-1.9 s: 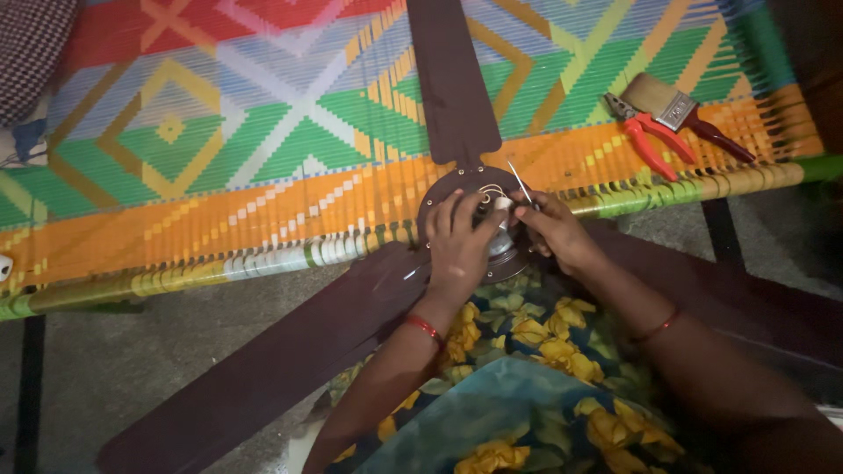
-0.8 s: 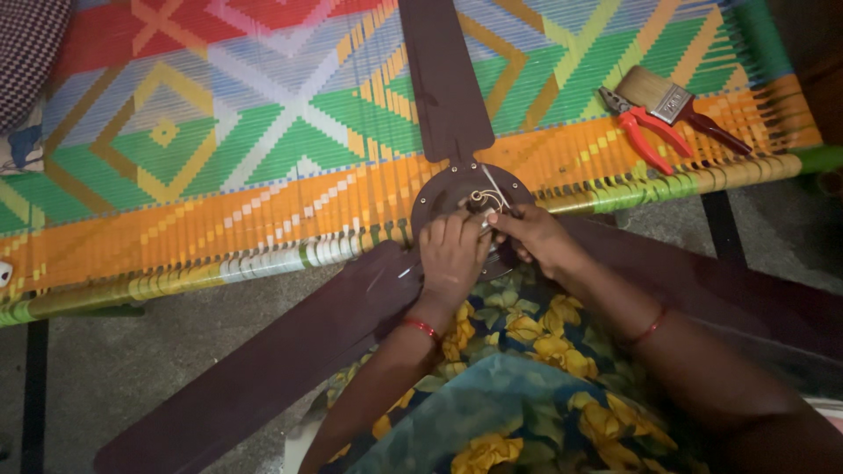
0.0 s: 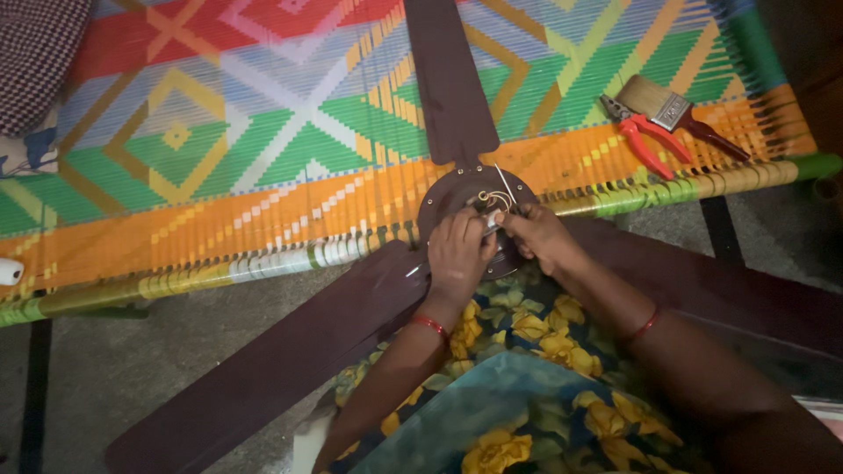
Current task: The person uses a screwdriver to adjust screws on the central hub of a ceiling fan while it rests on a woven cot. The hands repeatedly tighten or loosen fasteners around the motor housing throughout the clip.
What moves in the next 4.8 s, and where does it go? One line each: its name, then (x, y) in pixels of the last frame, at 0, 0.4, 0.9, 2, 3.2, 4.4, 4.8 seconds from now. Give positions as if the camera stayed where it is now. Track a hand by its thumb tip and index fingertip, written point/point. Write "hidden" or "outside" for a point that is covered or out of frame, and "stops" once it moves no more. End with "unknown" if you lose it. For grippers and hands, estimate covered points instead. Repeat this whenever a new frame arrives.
screwdriver with black handle: (511, 196) (514, 193) (508, 196) (510, 196) (550, 180) (585, 183) (584, 197)
left hand: (489, 233)/(480, 222) (491, 237)/(478, 215) (495, 233)/(481, 218) (495, 236)/(484, 214) (462, 221)/(460, 190) (405, 224)/(395, 213) (412, 239)/(403, 219)
right hand: (498, 215)/(510, 225) (502, 215)/(506, 218) (497, 215)/(508, 228) (502, 218)/(504, 221) (533, 193)/(542, 195) (575, 202)/(582, 193) (573, 214)/(579, 199)

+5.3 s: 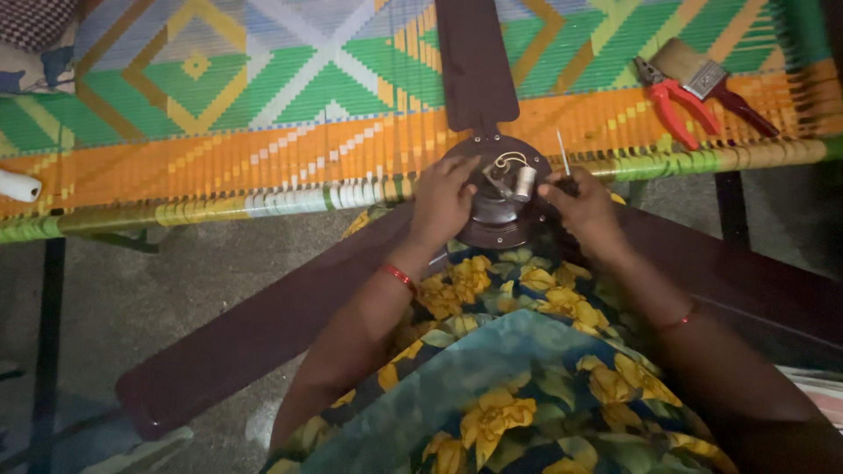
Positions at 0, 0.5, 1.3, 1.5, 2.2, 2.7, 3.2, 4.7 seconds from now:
screwdriver with black handle: (566, 169) (564, 167) (544, 170) (536, 170) (527, 176) (524, 184) (519, 191) (545, 168)
white cylindrical capacitor with wires: (524, 183) (517, 167) (501, 156) (498, 152) (504, 157) (512, 163) stops
left hand: (474, 187)/(478, 158) (478, 194)/(478, 174) (477, 190)/(476, 184) (477, 191)/(478, 184) (475, 191)/(474, 183) (473, 187)/(473, 178) (474, 186)/(469, 173) (467, 178)/(470, 165)
right hand: (543, 190)/(552, 183) (539, 189)/(545, 177) (523, 190)/(525, 178) (520, 194)/(522, 167) (516, 201)/(519, 185) (513, 209)/(510, 195) (510, 216)/(505, 201) (532, 195)/(523, 182)

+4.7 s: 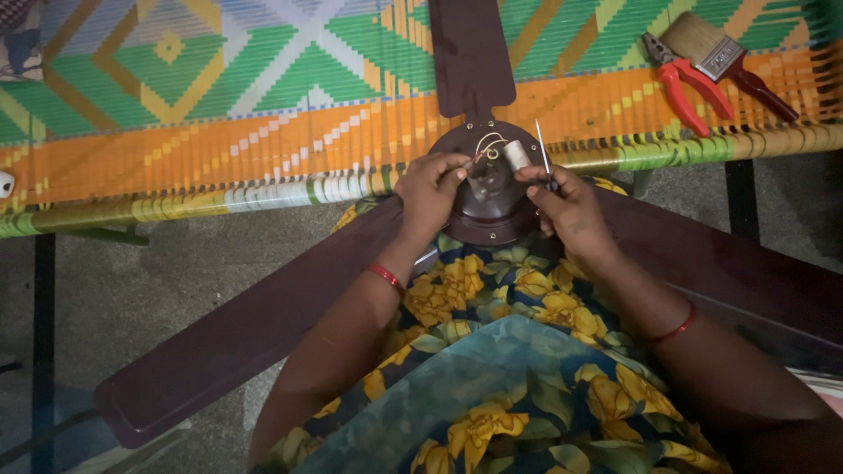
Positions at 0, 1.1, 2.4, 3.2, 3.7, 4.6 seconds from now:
screwdriver with black handle: (545, 162) (555, 155) (562, 154) (530, 169) (544, 162) (540, 160)
white cylindrical capacitor with wires: (516, 157) (516, 166) (497, 188) (475, 189) (478, 188) (466, 174)
left hand: (463, 172)/(466, 159) (475, 173)/(453, 147) (458, 174)/(458, 150) (459, 173)/(460, 153) (458, 165)/(454, 144) (502, 205)/(483, 187)
right hand: (531, 191)/(522, 176) (534, 181)/(535, 159) (544, 176)/(543, 163) (517, 195)/(510, 175) (524, 187)/(525, 177) (524, 185)/(520, 164)

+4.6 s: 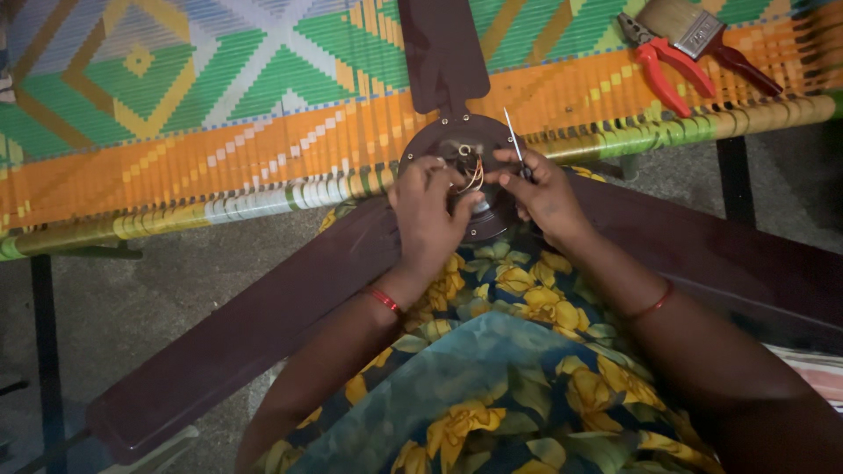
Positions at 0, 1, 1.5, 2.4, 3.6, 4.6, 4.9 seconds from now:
screwdriver with black handle: (518, 150) (517, 144) (510, 140) stops
white cylindrical capacitor with wires: (441, 169) (448, 152) stops
left hand: (480, 198)/(459, 181) (459, 180)/(457, 179) (458, 179)/(456, 177) (454, 181)/(458, 178) (468, 187)/(464, 179) (465, 177)/(448, 155) (467, 177)/(474, 134)
right hand: (503, 176)/(499, 155) (500, 174)/(497, 153) (494, 168)/(491, 154) stops

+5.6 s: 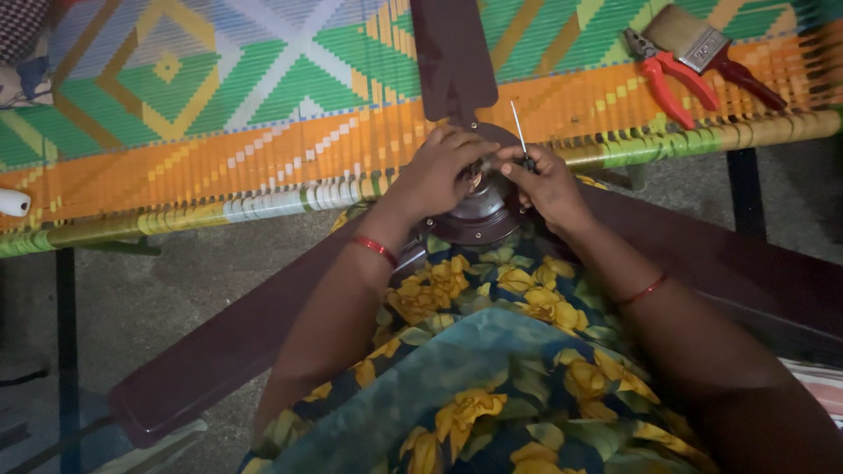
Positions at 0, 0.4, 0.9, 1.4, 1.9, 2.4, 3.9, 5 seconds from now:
screwdriver with black handle: (522, 140) (522, 141) (517, 145) (509, 151) (517, 143) (524, 140) (525, 137) (531, 133)
left hand: (472, 181)/(496, 144) (473, 186)/(487, 159) (471, 184)/(482, 157) (456, 183)/(457, 175) (470, 190)/(468, 180) (478, 186)/(474, 178) (487, 177)/(476, 175) (463, 182)/(501, 142)

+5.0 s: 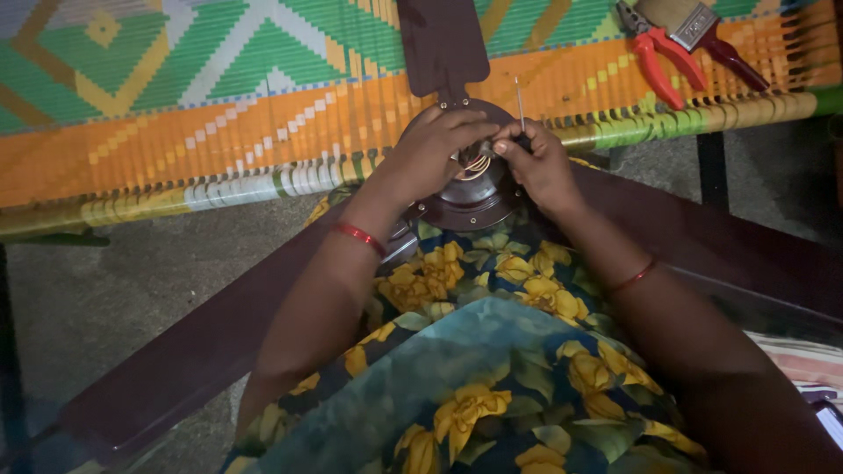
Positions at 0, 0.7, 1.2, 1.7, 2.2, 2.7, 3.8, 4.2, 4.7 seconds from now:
screwdriver with black handle: (522, 118) (524, 110) (521, 106) (523, 107) (522, 105) (520, 105) (511, 132) stops
left hand: (452, 170)/(493, 127) (468, 167)/(497, 115) (469, 166)/(494, 108) (481, 173)/(490, 106) (470, 170)/(490, 102) (476, 173)/(486, 105) (481, 174)/(474, 106) (478, 169)/(476, 104) (483, 166)/(490, 113)
right hand: (498, 145)/(500, 142) (501, 134)/(505, 135) (500, 130)/(502, 134) (501, 130)/(502, 133) (500, 127)/(501, 134) (498, 128)/(501, 135) (495, 161)/(498, 130) stops

